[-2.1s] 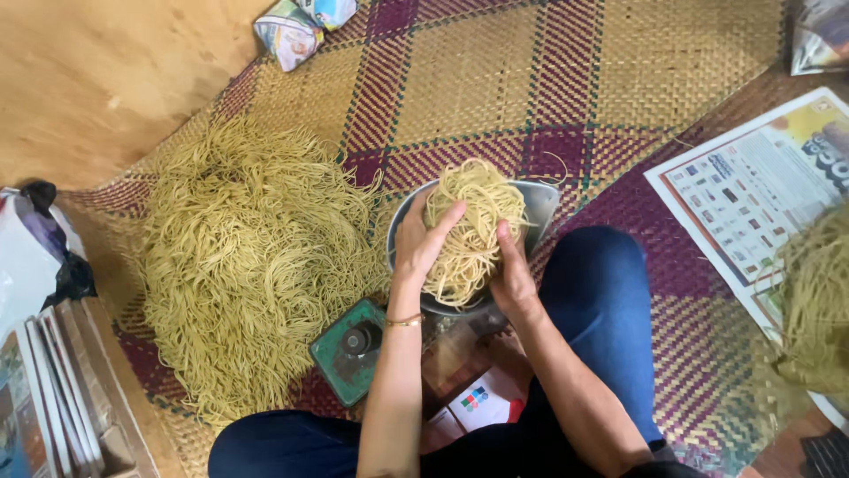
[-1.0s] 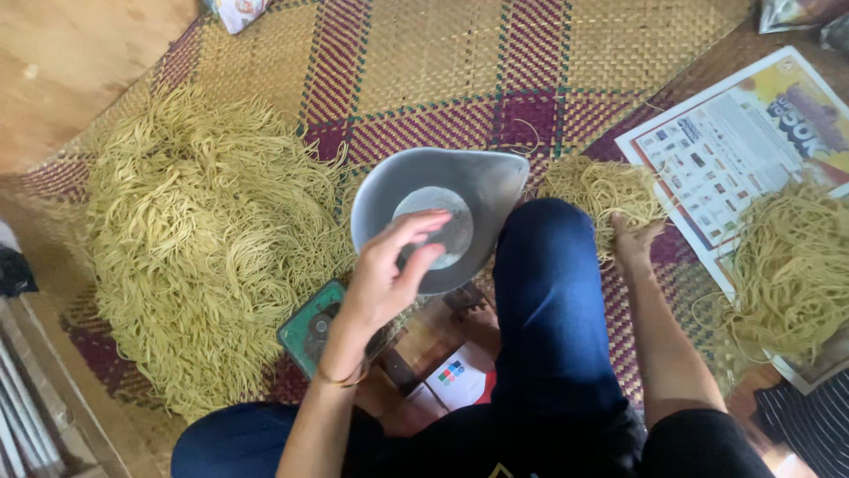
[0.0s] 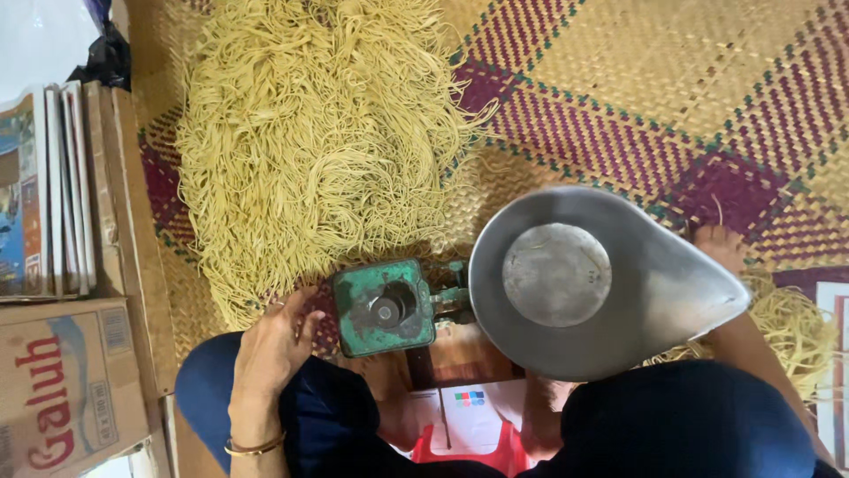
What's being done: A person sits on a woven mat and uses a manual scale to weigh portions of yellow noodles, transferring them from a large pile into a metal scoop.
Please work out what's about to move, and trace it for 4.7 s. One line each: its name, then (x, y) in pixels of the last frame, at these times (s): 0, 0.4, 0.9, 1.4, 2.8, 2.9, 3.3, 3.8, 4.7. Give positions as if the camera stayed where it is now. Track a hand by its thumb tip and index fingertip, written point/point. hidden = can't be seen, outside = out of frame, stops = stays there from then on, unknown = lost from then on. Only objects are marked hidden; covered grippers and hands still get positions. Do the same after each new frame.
portion of yellow noodles: hidden hidden hidden hidden (341, 208) (325, 207) (318, 135) (617, 266) (569, 270)
left hand: (319, 316)/(313, 289) (278, 328)/(281, 300) (291, 290)/(290, 283) (348, 301)/(300, 288) (330, 231)/(315, 205) (310, 226)/(289, 194) (244, 214)/(221, 120) (577, 304)/(589, 223) (373, 280)/(381, 266)
right hand: (692, 244)/(704, 227) (779, 169)/(782, 180) unknown

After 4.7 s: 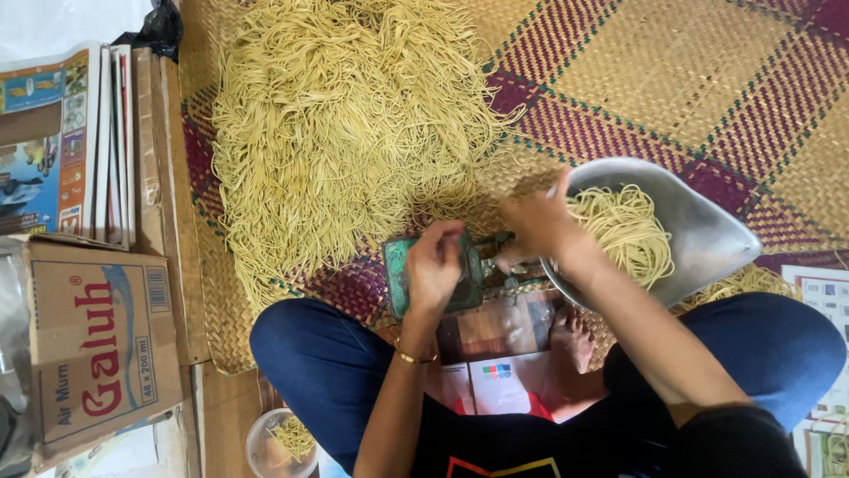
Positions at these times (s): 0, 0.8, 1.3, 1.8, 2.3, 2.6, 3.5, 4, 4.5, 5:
portion of yellow noodles: (620, 234) (714, 183) (592, 238) (608, 238) stops
handful of long yellow noodles: hidden hidden hidden hidden hidden (429, 100) (386, 146) (429, 153) (650, 74) (647, 217)
left hand: (453, 239)/(464, 226) (703, 173)/(727, 149) (540, 226)/(554, 202) (379, 254)/(330, 260) (393, 261)/(335, 271) (391, 264)/(332, 270) (390, 136)/(373, 127) (380, 150)/(358, 135) (339, 176)/(321, 182) (352, 158)/(339, 159)
right hand: (490, 250)/(506, 214) (732, 211)/(768, 190) (645, 283)/(616, 252) (474, 149)/(469, 122) (426, 137)/(388, 85) (423, 144)/(412, 122) (393, 152)/(397, 112) (475, 105)/(490, 68) outside (734, 197)/(752, 155)

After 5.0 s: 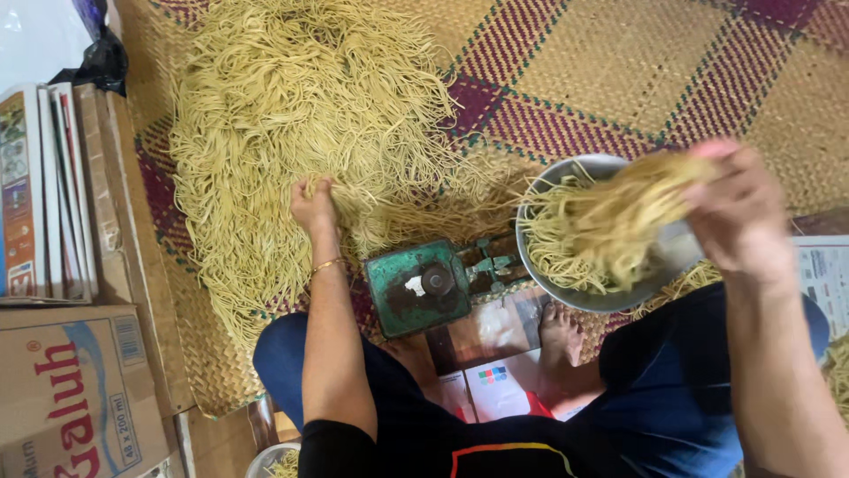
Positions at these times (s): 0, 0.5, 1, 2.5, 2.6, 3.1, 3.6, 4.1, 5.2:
handful of long yellow noodles: hidden (337, 215) (357, 201) (717, 142) (719, 154) (367, 170) (440, 143) (495, 169) (359, 233)
left hand: (327, 176)/(314, 179) (341, 222)/(326, 221) (354, 188)/(343, 194) (345, 207)/(342, 201) (347, 196)/(346, 192) (359, 170)/(365, 162) (432, 140)/(446, 121) (488, 210)/(482, 204) (229, 194)/(228, 194)
right hand: (711, 183)/(723, 141) (640, 182)/(649, 169) (481, 211)/(494, 198) (839, 103)/(824, 79) (802, 149)/(796, 119) (677, 250)/(659, 233) (509, 202)/(520, 142) (500, 148)/(507, 122) (671, 232)/(674, 215)

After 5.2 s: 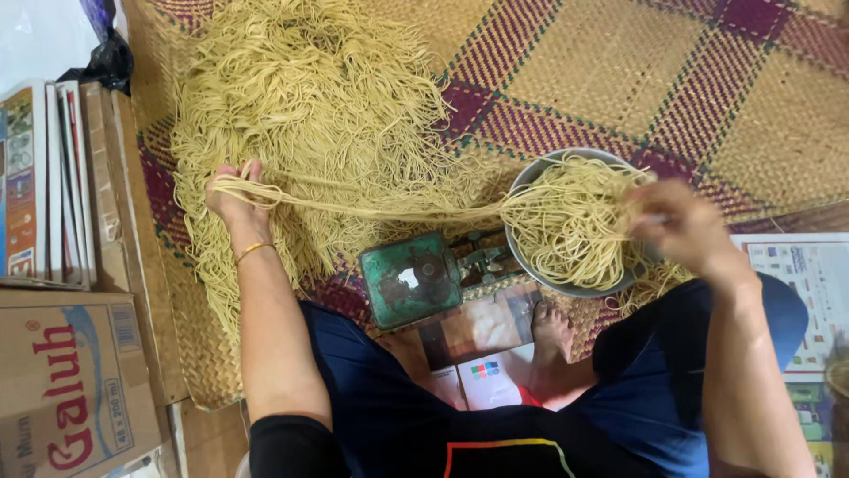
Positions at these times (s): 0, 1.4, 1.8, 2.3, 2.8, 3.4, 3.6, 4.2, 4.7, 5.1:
handful of long yellow noodles: (358, 208) (513, 201) (418, 144) hidden hidden hidden hidden hidden hidden hidden
single yellow noodle strand: hidden hidden hidden hidden hidden (499, 230) (532, 216) (605, 159) (385, 100) (303, 141)
left hand: (233, 174)/(232, 173) (505, 238)/(504, 222) (347, 123)/(353, 150) (241, 145)/(241, 159) (347, 173)/(334, 160) (475, 242)/(482, 232) (501, 209)/(496, 218) (637, 90)/(637, 109) outside (287, 124)/(287, 120)
right hand: (654, 206)/(657, 190) (522, 207)/(521, 198) (619, 199)/(616, 183) (661, 207)/(677, 181) (678, 185)/(675, 187) (700, 184)/(696, 187) (699, 182)/(695, 186) (585, 236)/(588, 232) (599, 255)/(585, 232) (672, 211)/(674, 203)

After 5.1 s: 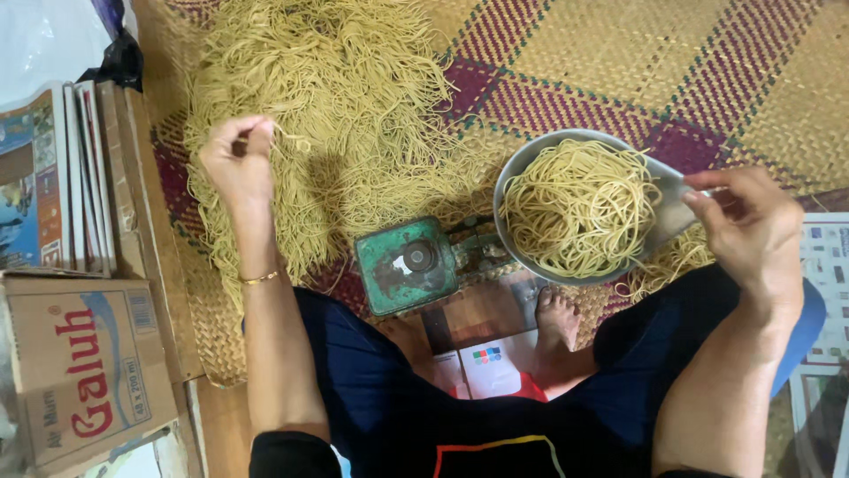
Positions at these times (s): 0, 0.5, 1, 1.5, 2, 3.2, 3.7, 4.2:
portion of yellow noodles: (580, 207) (580, 207) (580, 207) (589, 203) (575, 207) outside (842, 119) hidden
left hand: (271, 119)/(270, 115) (291, 165)/(293, 163) (381, 179)/(367, 151) (569, 189)/(535, 160) (554, 179)/(516, 179) outside (504, 131)/(506, 102) (330, 237)/(315, 224)
right hand: (682, 195)/(684, 187) (700, 185)/(700, 178) (706, 178)/(711, 167) (633, 167)/(640, 162) (604, 172)/(612, 169) outside (829, 134)/(824, 138) unknown

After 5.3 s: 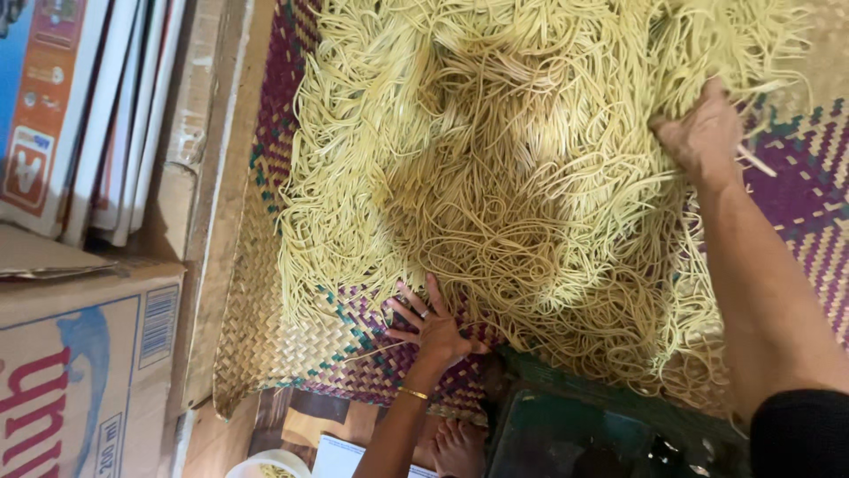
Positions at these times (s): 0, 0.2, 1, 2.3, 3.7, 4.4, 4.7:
portion of yellow noodles: hidden hidden hidden (629, 193) outside outside outside
left hand: (490, 349)/(424, 278) (492, 351)/(426, 277) (490, 350)/(423, 278) (478, 347)/(424, 270) outside outside outside
right hand: (658, 116)/(704, 93) (665, 176)/(684, 154) (645, 51)/outside (592, 237)/(625, 157) outside outside outside

